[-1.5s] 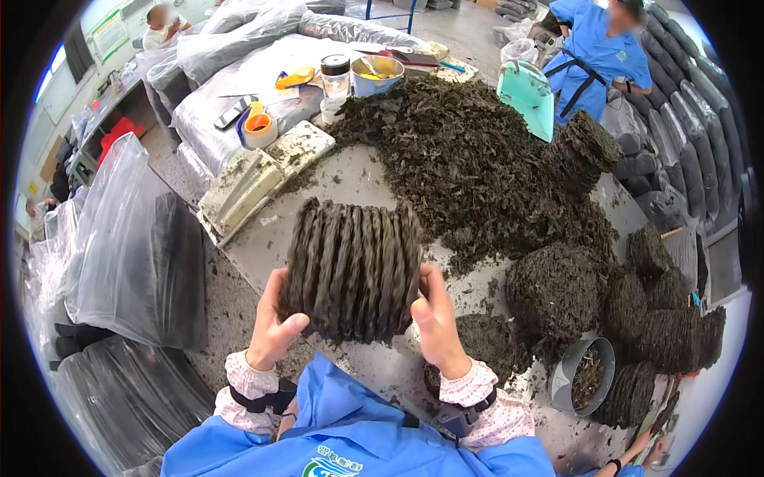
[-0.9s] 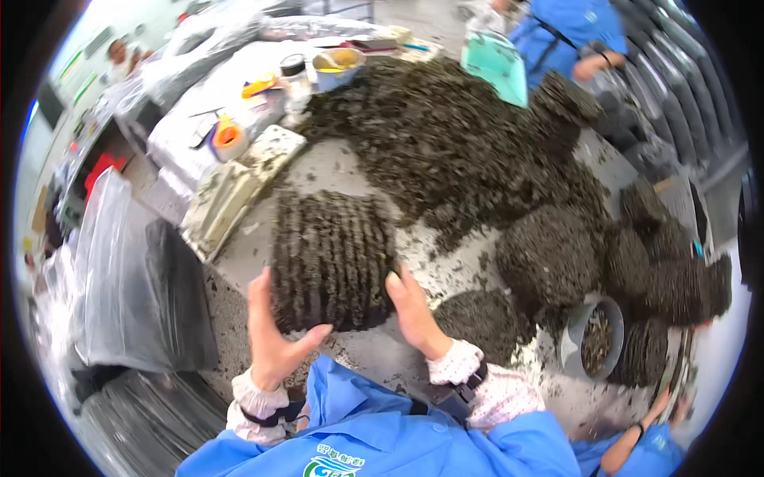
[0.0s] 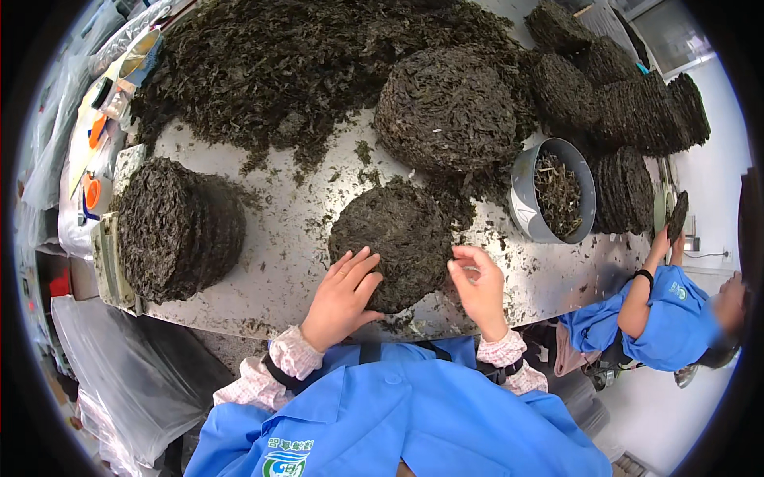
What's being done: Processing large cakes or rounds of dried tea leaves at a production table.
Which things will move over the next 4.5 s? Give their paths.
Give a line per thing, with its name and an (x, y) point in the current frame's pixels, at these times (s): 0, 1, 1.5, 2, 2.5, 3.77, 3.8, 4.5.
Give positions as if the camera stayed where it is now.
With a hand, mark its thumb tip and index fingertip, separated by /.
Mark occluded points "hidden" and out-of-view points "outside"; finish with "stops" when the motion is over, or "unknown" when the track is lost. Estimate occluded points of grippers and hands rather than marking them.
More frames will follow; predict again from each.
round dried leaf cake: (390, 244) (358, 246) (149, 226) (141, 231) (141, 231) hidden hidden hidden
round dried leaf cake: hidden hidden (403, 260) (375, 265) (336, 219) (155, 228) (155, 228) hidden
round dried leaf cake: hidden hidden hidden hidden hidden (346, 265) (345, 265) (155, 222)
left hand: (379, 313)/(379, 278) (285, 270)/(283, 250) (114, 272)/(107, 261) (317, 296)/(334, 267) (283, 268)/(281, 252) (313, 312)/(324, 296) (313, 312)/(324, 296) (146, 300)/(131, 278)
right hand: (452, 264)/(456, 250) (443, 254)/(447, 237) (444, 251)/(453, 229) (442, 245)/(437, 230) (383, 311)/(382, 265) (407, 223)/(405, 213) (416, 225)/(416, 213) (443, 223)/(473, 189)

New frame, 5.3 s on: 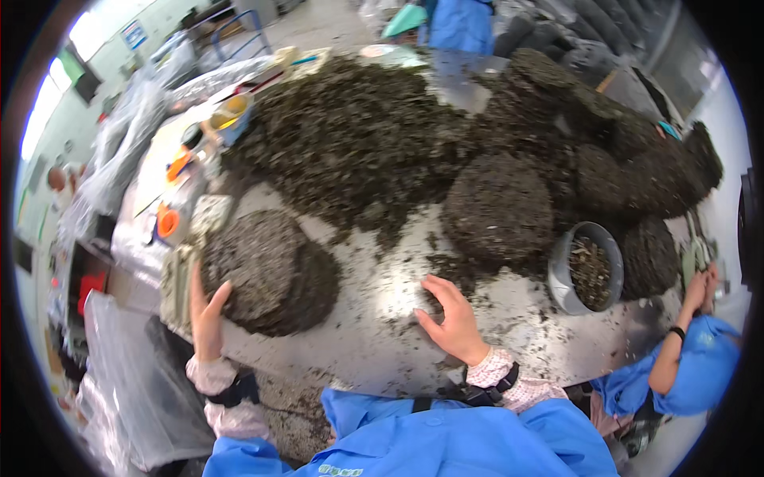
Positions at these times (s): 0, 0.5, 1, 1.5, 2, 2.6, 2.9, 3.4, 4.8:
stack of dark dried leaf cakes: (498, 210) (498, 210) (485, 208) (437, 256) (448, 305) (459, 297) stops
left hand: (223, 287)/(196, 260) (458, 314)/(463, 276) (463, 280)/(472, 238) (393, 336)/(405, 303) (422, 378)/(445, 356) (386, 355)/(391, 337) (301, 308)/(276, 274) (378, 323)/(381, 290) (430, 355)/(433, 316)
right hand: (420, 312)/(427, 281) (540, 248)/(530, 242) (536, 217)/(522, 219) (499, 254)/(487, 244) (502, 307)/(485, 305) (511, 241)/(512, 244) (538, 249)/(539, 249) (508, 285)/(517, 261) (547, 312)/(547, 306)

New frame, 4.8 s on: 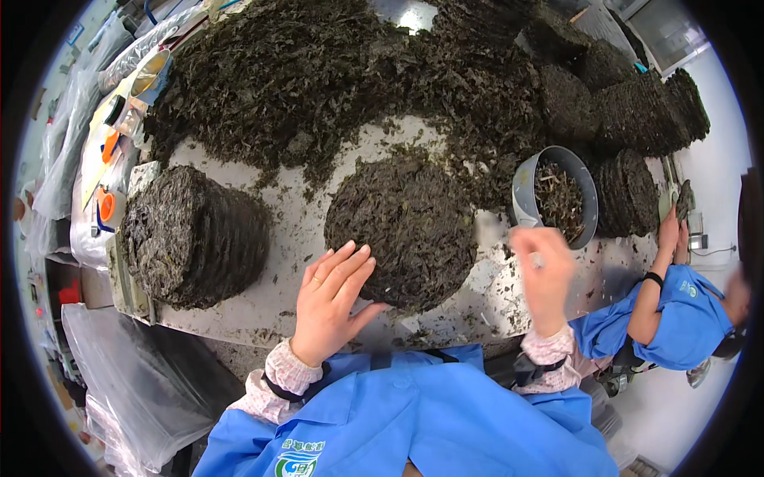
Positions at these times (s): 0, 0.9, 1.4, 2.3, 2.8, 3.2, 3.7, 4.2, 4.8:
round dried leaf cake: (401, 234) (401, 234) (401, 234) (395, 230) (317, 200) (372, 232) (137, 220) (172, 225) (153, 220)
gray round container of scraps: (555, 198) (554, 197) (539, 209) stops
left hand: (376, 305)/(372, 260) (378, 305)/(372, 262) (367, 295)/(362, 258) (428, 308)/(427, 254) (271, 258)/(256, 219) (308, 258)/(302, 227) (158, 296)/(140, 254) (215, 287)/(179, 245) (378, 332)/(375, 287)
right hand: (511, 251)/(511, 243) (571, 208)/(572, 200) (526, 233)/(523, 226) (462, 260)/(477, 221) (454, 258)/(475, 216) (451, 247)/(457, 216) (468, 247)/(469, 230) (458, 239)/(467, 215) (426, 233)/(454, 196)

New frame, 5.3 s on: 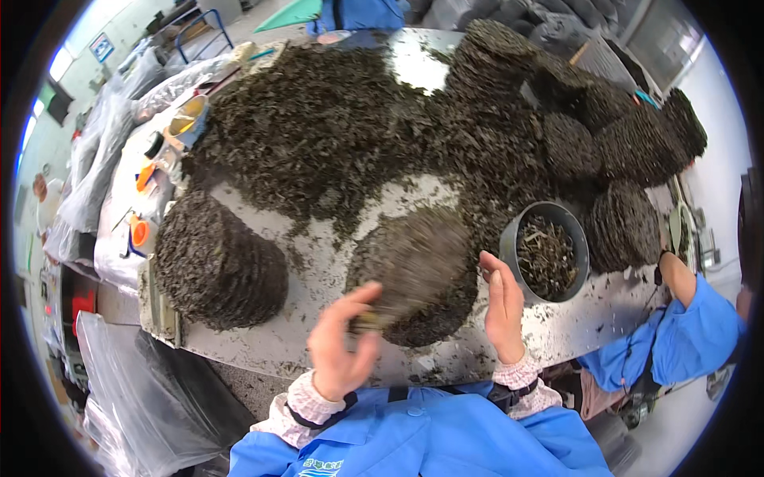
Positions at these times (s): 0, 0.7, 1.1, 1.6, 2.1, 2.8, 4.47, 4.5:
round dried leaf cake: (409, 267) (397, 284) (304, 265) (183, 255) (189, 256) (189, 256) hidden hidden
round dried leaf cake: hidden hidden (410, 285) (410, 285) (410, 285) (410, 285) (178, 246) (188, 251)
left hand: (366, 327)/(361, 305) (349, 308)/(340, 279) (261, 311)/(231, 277) (152, 291)/(138, 282) (385, 336)/(392, 321) (416, 349)/(417, 316) (163, 307)/(147, 280) (177, 311)/(168, 279)
right hand: (489, 276)/(485, 258) (454, 297)/(456, 280) (476, 292)/(475, 282) (477, 294)/(477, 286) (464, 291)/(462, 287) (563, 271)/(561, 258) (485, 291)/(485, 281) (484, 290)/(484, 280)

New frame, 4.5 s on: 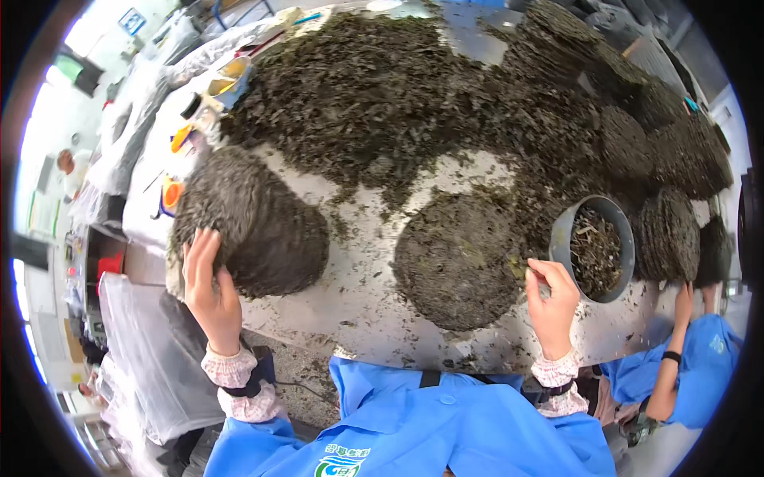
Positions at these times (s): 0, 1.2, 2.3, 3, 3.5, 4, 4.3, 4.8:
round dried leaf cake: (460, 259) (460, 259) (438, 268) (408, 260) (214, 211) stops
left hand: (203, 275)/(194, 240) (455, 331)/(466, 297) (375, 287)/(381, 266) (338, 283)/(316, 246) (164, 266)/(153, 253) (438, 334)/(443, 289) stops
right hand: (531, 274)/(532, 264) (587, 281)/(591, 273) (485, 268)/(487, 262) (533, 273)/(533, 265) (530, 277)/(531, 270) (473, 272)/(474, 266) (437, 253)/(440, 250) (446, 249)/(448, 245)

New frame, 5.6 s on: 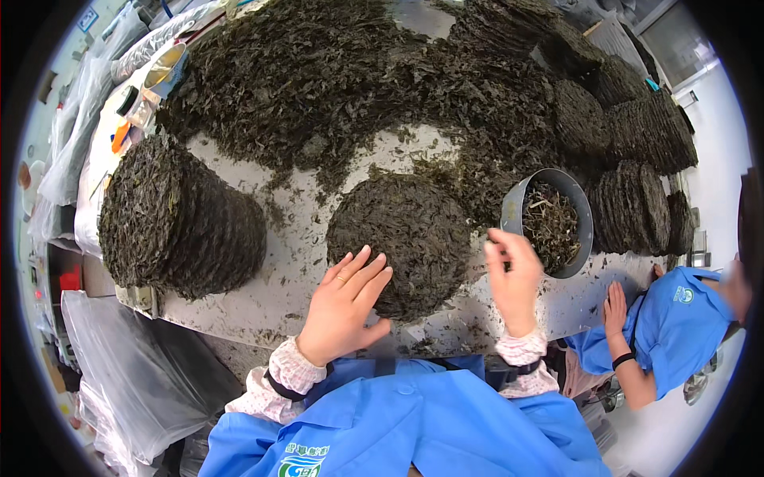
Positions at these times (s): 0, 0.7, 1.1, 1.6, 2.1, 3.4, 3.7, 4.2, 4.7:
round dried leaf cake: (399, 246) (389, 245) (390, 239) (386, 242) (103, 191) (137, 213) stops
round dried leaf cake: hidden hidden hidden hidden (397, 239) (397, 239) (397, 239) (394, 242) (356, 214)
left hand: (378, 314)/(390, 272) (330, 271)/(336, 251) (355, 291)/(342, 252) (349, 287)/(337, 248) (118, 292)/(88, 259) (386, 325)/(392, 308) (394, 319)/(399, 291) (389, 315)/(393, 265) (305, 272)/(297, 241)
right hand: (502, 245)/(505, 234) (452, 265)/(455, 257) (377, 308)/(373, 302) (562, 242)/(563, 240) (545, 237)/(547, 233) (354, 277)/(355, 271) (481, 232)/(481, 229) (504, 245)/(505, 232) (467, 256)/(475, 236)

